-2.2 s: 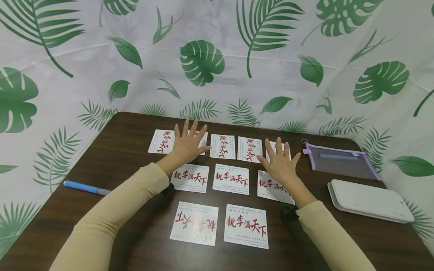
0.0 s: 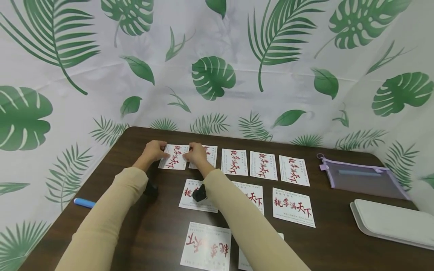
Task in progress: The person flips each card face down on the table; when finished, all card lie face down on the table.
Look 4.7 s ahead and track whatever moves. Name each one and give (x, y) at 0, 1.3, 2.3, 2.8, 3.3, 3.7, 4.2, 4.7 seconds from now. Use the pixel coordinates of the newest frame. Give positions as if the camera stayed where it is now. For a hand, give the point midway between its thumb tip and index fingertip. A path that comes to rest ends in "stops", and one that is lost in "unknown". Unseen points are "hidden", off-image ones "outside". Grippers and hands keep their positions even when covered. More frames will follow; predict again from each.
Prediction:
white card with red calligraphy: (174, 157) (172, 158) (184, 150) (188, 137) (187, 135) (183, 141) (173, 153) (170, 156)
left hand: (170, 151) (169, 150) (176, 138) (181, 128) (180, 127) (175, 142) (164, 152) (163, 155)
right hand: (189, 149) (188, 148) (200, 142) (186, 145) (199, 136) (197, 143) (186, 154) (183, 163)

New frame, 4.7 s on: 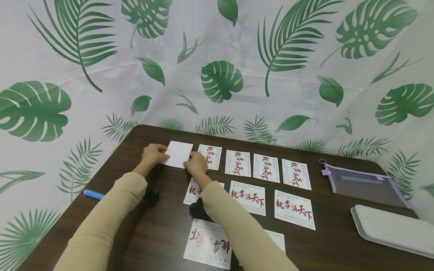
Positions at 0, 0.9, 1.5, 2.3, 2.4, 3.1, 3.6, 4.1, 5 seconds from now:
white card with red calligraphy: (209, 157) (209, 157) (208, 157) (208, 155) (208, 154) (216, 147) (218, 142) (215, 146) (206, 158)
left hand: (170, 153) (184, 147) (202, 149) (202, 148) (203, 147) (207, 135) (216, 128) (205, 145) (198, 156)
right hand: (189, 162) (219, 145) (220, 150) (221, 146) (222, 145) (222, 144) (226, 140) (226, 148) (219, 161)

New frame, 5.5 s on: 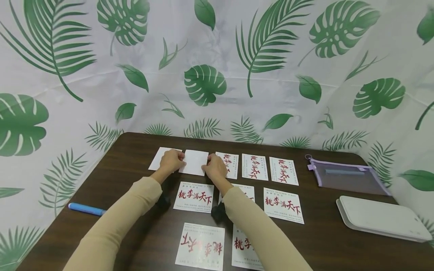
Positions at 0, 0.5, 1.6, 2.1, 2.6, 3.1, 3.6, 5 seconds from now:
white card with red calligraphy: (227, 166) (227, 166) (226, 165) (224, 161) (223, 156) (224, 146) (223, 143) (222, 165)
left hand: (186, 160) (211, 155) (219, 157) (218, 151) (214, 143) (218, 137) (216, 139) (213, 164)
right hand: (208, 161) (238, 152) (240, 156) (240, 151) (234, 149) (222, 151) (235, 144) (235, 166)

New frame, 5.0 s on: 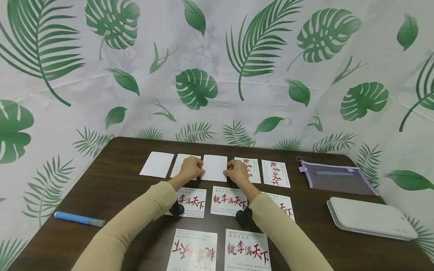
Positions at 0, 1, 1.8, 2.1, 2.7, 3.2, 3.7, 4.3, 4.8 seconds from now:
white card with red calligraphy: (248, 170) (248, 170) (247, 170) (247, 170) (247, 170) (245, 168) (245, 164) (244, 152) (246, 153)
left hand: (206, 168) (209, 166) (237, 161) (238, 163) (239, 163) (239, 158) (237, 151) (244, 140) (236, 153)
right hand: (227, 169) (232, 164) (258, 162) (258, 163) (259, 162) (259, 157) (257, 157) (246, 154) (259, 153)

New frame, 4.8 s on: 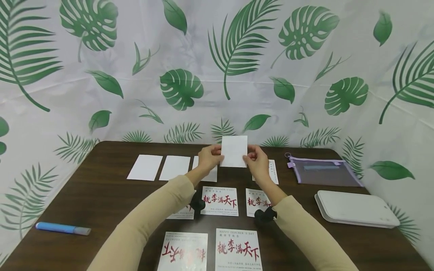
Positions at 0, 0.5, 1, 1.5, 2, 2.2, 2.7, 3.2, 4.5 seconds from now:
white card with red calligraphy: (234, 151) (234, 167) (235, 169) stops
left hand: (225, 152) (225, 166) (226, 172) (226, 172) (247, 163) (253, 163) (257, 166) (256, 169) (252, 153)
right hand: (247, 152) (247, 166) (248, 170) (250, 168) (275, 161) (276, 162) (275, 164) (275, 165) (273, 156)

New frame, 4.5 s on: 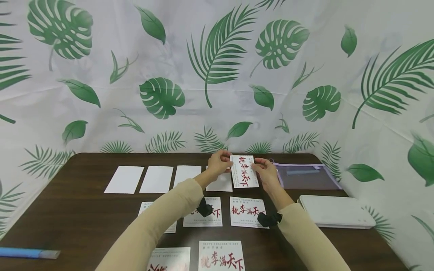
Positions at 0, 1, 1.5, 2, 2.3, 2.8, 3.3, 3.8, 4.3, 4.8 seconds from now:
white card with red calligraphy: (244, 172) (239, 160) (244, 169) (248, 176) stops
left hand: (234, 159) (233, 155) (235, 170) (239, 181) (240, 181) (240, 179) (212, 171) (165, 191) (146, 204) (146, 208)
right hand: (256, 162) (252, 159) (257, 169) (260, 176) (261, 176) (260, 174) (227, 168) (185, 189) (176, 202) (176, 204)

